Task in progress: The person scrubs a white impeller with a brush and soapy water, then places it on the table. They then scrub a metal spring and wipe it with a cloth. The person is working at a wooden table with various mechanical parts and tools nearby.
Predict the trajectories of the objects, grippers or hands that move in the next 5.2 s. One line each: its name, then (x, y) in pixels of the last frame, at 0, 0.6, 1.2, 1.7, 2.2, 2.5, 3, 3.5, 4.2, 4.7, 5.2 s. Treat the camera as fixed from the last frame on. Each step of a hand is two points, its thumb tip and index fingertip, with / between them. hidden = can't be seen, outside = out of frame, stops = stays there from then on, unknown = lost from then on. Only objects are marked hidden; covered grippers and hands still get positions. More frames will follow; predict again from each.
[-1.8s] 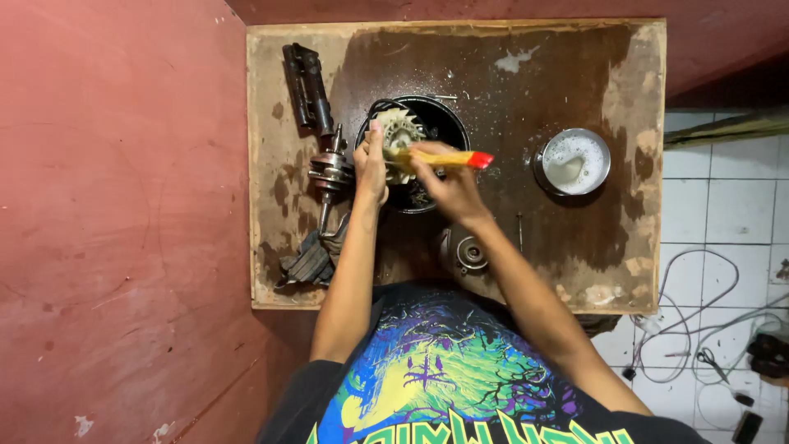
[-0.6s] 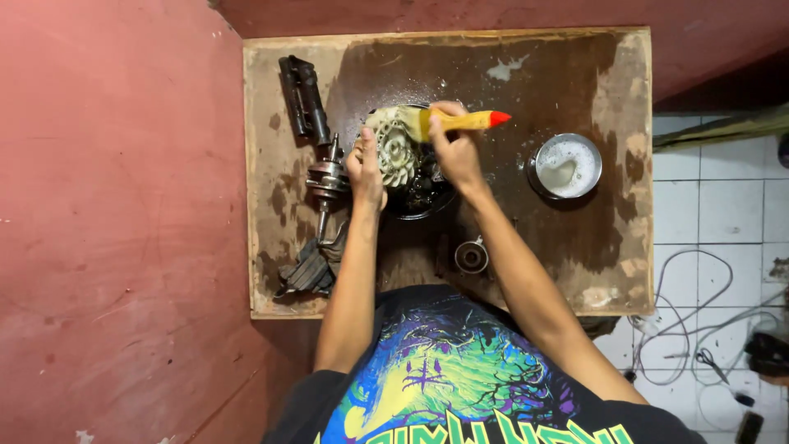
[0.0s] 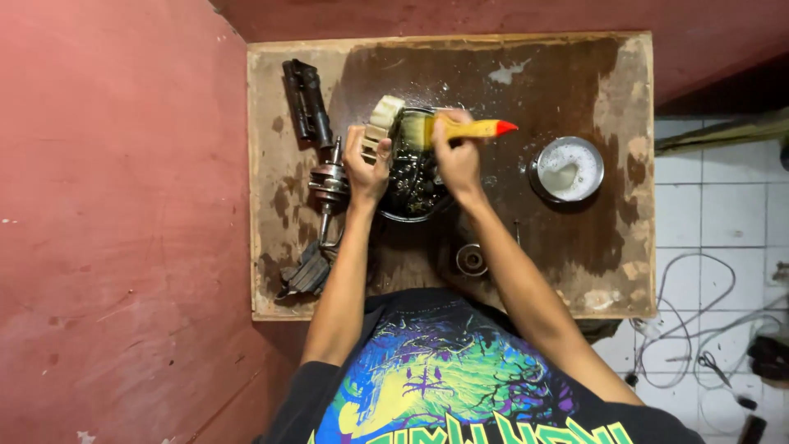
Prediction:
white finned impeller: (382, 128) (390, 134) (401, 141) (403, 149) (408, 149) (408, 153) (412, 158) (410, 160) (420, 172) (409, 160) (400, 165)
yellow paintbrush with red tip: (459, 130) (453, 162) (452, 121) (471, 128) (442, 142) (468, 125) (448, 132) (460, 153) (452, 146) (467, 154) (451, 172)
left hand: (391, 140)/(378, 135) (377, 132)/(382, 131) (364, 128)/(390, 117) (373, 128)/(396, 127) (381, 126)/(407, 133) (379, 127)/(407, 134) (379, 131)/(410, 128) (377, 134)/(407, 135) (386, 141)/(413, 147) (375, 148)/(405, 136) (388, 165)/(395, 150)
right hand: (431, 125)/(432, 119) (436, 148)/(437, 140) (433, 126)/(431, 114) (447, 123)/(449, 117) (412, 145)/(412, 134) (445, 119)/(448, 107) (423, 139)/(419, 125) (443, 156)/(441, 143) (426, 150)/(422, 138) (443, 149)/(444, 138) (431, 172)/(432, 166)

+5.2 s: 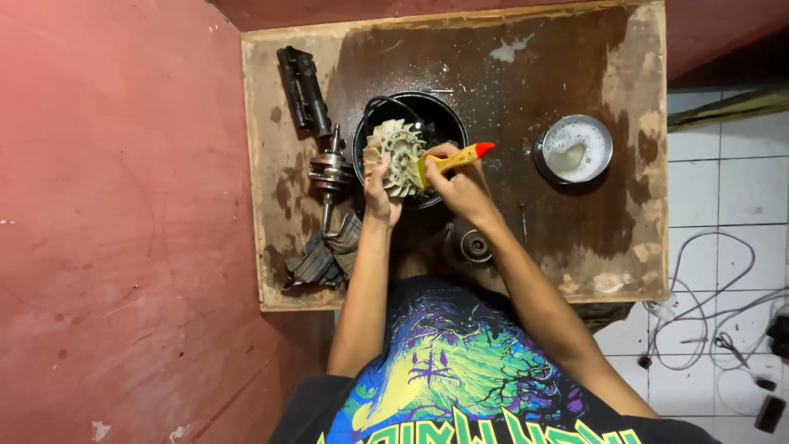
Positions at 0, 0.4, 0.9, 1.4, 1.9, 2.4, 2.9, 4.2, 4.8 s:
white finned impeller: (396, 157) (389, 160) (391, 154) (391, 141) (402, 146) (391, 139) (387, 145) (393, 118) (399, 105)
yellow paintbrush with red tip: (449, 162) (441, 159) (452, 130) (456, 115) (442, 134) (436, 151) (433, 167) (478, 122) (453, 150)
left hand: (384, 158)/(390, 142) (359, 159)/(383, 140) (352, 139)/(389, 127) (353, 130)/(390, 117) (368, 134)/(393, 120) (372, 134)/(382, 125) (368, 137)/(376, 131) (401, 140)/(395, 128) (416, 131)/(395, 100)
right hand: (428, 163)/(429, 157) (419, 162)/(419, 156) (430, 132)/(429, 124) (433, 105)/(435, 98) (412, 133)/(414, 124) (412, 153)/(410, 143) (409, 167)/(410, 158) (461, 108)/(461, 101) (440, 135)/(440, 131)

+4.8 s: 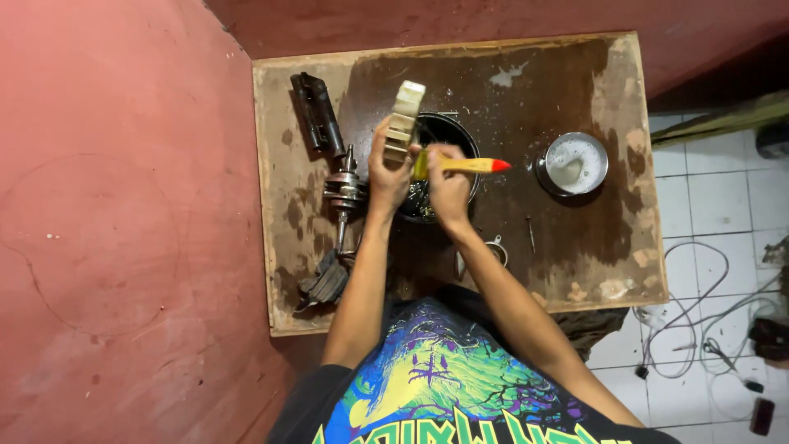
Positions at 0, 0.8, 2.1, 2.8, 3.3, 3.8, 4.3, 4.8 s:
white finned impeller: (403, 122) (408, 132) (419, 157) (419, 164) (409, 159) (400, 151) (409, 157) (408, 157)
yellow paintbrush with red tip: (454, 165) (477, 149) (498, 164) (472, 181) (472, 176) (473, 176) (486, 164) (495, 159)
left hand: (421, 146)/(399, 117) (413, 149)/(406, 138) (401, 158)/(411, 149) (398, 167)/(406, 158) (387, 164)/(394, 157) (380, 158)/(365, 157) (393, 160)/(377, 157) (390, 162)/(378, 158)
right hand: (441, 151)/(441, 147) (466, 136)/(468, 126) (477, 155)/(482, 137) (455, 169)/(454, 158) (458, 167)/(457, 154) (451, 164)/(451, 150) (463, 156)/(463, 141) (470, 154)/(470, 139)

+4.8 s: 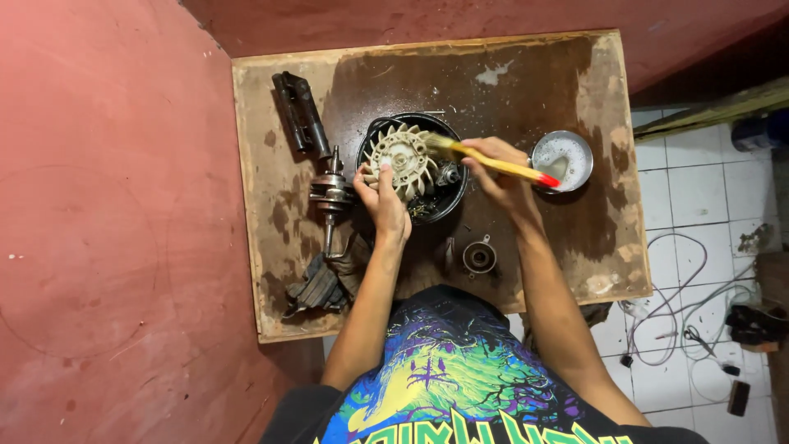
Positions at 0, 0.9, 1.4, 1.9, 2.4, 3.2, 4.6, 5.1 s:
white finned impeller: (399, 162) (396, 162) (400, 162) (402, 163) (406, 167) (411, 162) (402, 180) (404, 181)
yellow paintbrush with red tip: (492, 163) (487, 177) (482, 184) (491, 180) (492, 177) (497, 164) (493, 162) (482, 171)
right hand: (466, 159)/(466, 143) (465, 177)/(462, 163) (464, 182)/(463, 167) (470, 175)/(471, 160) (467, 173)/(466, 158) (469, 164)/(468, 147) (465, 167)/(461, 153) (460, 169)/(455, 156)

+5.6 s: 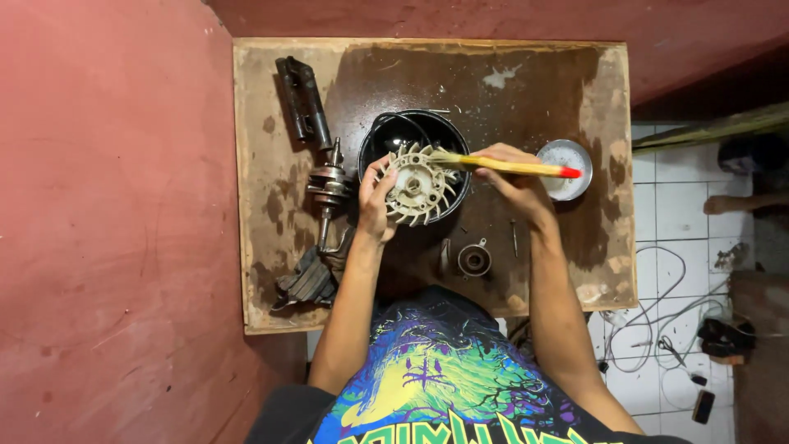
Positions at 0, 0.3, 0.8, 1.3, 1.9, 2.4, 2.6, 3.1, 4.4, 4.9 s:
white finned impeller: (415, 185) (417, 182) (414, 184) (419, 192) (417, 195) (430, 197) (430, 198) (426, 201) (431, 211) (438, 202)
yellow paintbrush with red tip: (505, 165) (514, 171) (496, 176) (505, 179) (501, 180) (501, 178) (527, 164) (529, 161) (509, 181) (508, 173)
left hand: (394, 171)/(394, 157) (392, 168)/(393, 152) (386, 171)/(394, 156) (396, 173)/(411, 162) (394, 178)/(399, 177) (407, 174)/(426, 160) (412, 175)/(422, 165) (407, 190)/(415, 176) (415, 180)/(419, 183) (421, 181)/(432, 177)
right hand: (482, 168)/(478, 153) (486, 176)/(483, 164) (475, 183)/(473, 174) (479, 184)/(475, 173) (482, 186)/(478, 176) (477, 192)/(472, 181) (496, 171)/(491, 163) (501, 171)/(495, 161) (484, 185)/(479, 178) (489, 171)/(486, 164)

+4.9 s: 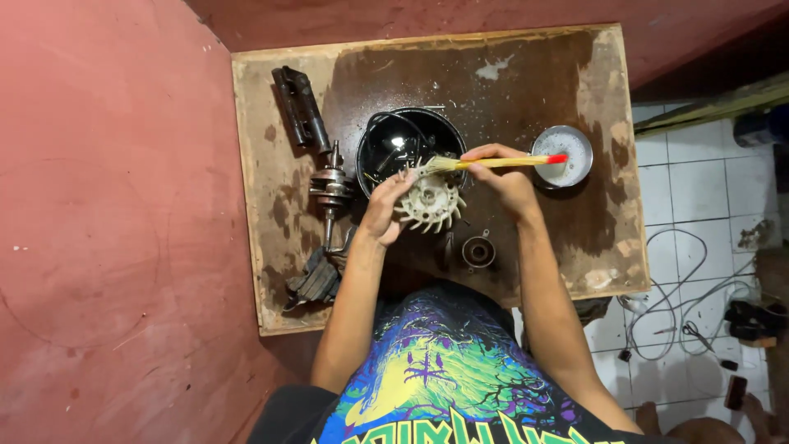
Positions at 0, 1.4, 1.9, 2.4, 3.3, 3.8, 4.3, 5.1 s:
white finned impeller: (429, 197) (402, 168) (405, 142) (417, 126) (434, 142) (396, 135) (408, 149) (401, 150)
yellow paintbrush with red tip: (496, 163) (486, 153) (492, 140) (491, 136) (490, 143) (466, 162) (484, 146) (478, 167)
left hand: (410, 177)/(421, 173) (381, 163)/(382, 158) (407, 146)/(393, 134) (420, 136)/(403, 122) (443, 165)/(434, 139) (400, 143)/(383, 133) (411, 155)/(394, 148) (398, 157)/(367, 149)
right hand: (476, 163)/(473, 155) (456, 153)/(451, 146) (471, 127)/(465, 123) (475, 124)/(472, 122) (469, 134)/(465, 134) (453, 153)/(451, 149) (471, 138)/(467, 135) (452, 160)/(452, 149)

